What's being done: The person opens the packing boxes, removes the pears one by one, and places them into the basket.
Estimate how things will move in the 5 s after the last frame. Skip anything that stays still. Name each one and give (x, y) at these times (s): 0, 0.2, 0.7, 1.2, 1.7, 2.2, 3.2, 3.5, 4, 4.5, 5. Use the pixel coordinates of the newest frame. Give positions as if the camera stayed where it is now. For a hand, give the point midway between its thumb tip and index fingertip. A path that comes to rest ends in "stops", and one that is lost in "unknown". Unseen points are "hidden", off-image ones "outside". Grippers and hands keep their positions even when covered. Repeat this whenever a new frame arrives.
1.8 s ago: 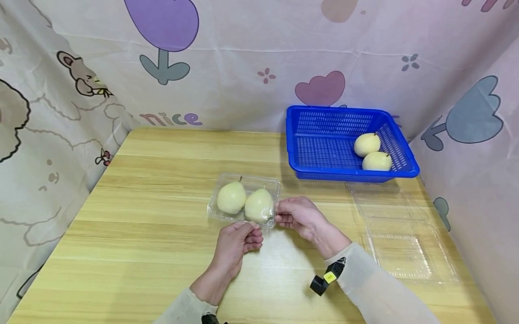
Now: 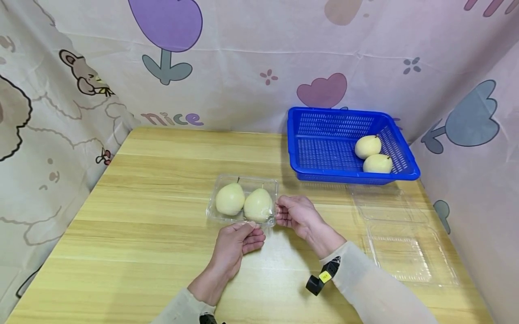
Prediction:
clear plastic clamshell box: (242, 202) (243, 202) (245, 202) (247, 200) (247, 195) (247, 194) (252, 193) (252, 193) (255, 196) stops
left hand: (252, 230) (254, 231) (256, 232) (256, 233) (257, 233) (257, 233) (249, 228) (218, 199) (225, 208) (231, 212) (232, 211)
right hand: (271, 207) (272, 204) (273, 195) (276, 186) (278, 178) (279, 176) (279, 190) (275, 193) (277, 193) (283, 193) (279, 188)

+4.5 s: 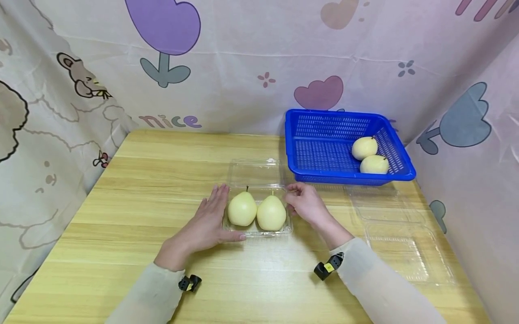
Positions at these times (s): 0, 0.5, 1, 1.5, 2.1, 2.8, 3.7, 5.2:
pale yellow pear: (271, 213) (271, 213) (271, 213) (269, 217) (268, 218) (267, 216) (276, 205) (345, 141)
right hand: (281, 194) (277, 189) (266, 199) (263, 210) (263, 218) (261, 215) (267, 206) (338, 138)

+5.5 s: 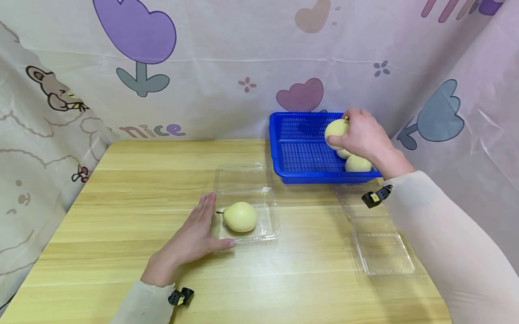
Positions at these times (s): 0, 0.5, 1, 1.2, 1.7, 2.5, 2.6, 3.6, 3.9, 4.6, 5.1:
pale yellow pear: (338, 133) (330, 154) (331, 160) stops
pale yellow pear: (240, 217) (240, 217) (240, 217) (240, 217) (240, 217) (240, 217) (240, 217) (243, 215) (250, 215) (269, 173) (287, 158)
right hand: (334, 127) (326, 147) (327, 154) (327, 156) (330, 153) (267, 166) (254, 180) (232, 219) (240, 219) (262, 177) (281, 162)

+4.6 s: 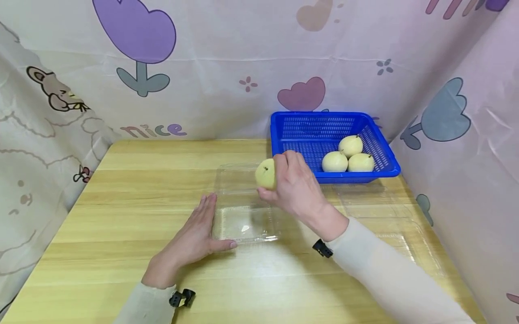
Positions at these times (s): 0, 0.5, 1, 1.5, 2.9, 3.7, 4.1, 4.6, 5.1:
pale yellow pear: (269, 175) (287, 159) (290, 161) (290, 163) (323, 133) (321, 142) (322, 143) (323, 146) (324, 147)
right hand: (263, 178) (282, 163) (285, 163) (285, 165) (319, 131) (316, 139) (318, 136) (320, 144) (321, 146)

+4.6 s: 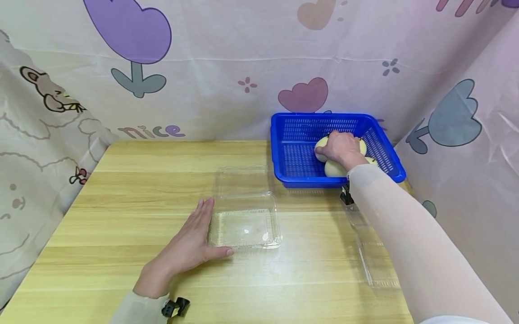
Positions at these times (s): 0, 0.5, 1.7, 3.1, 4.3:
clear plastic clamshell box: hidden hidden (243, 209) (222, 198) hidden
right hand: (321, 147) (323, 149) (325, 122) (281, 211) unknown

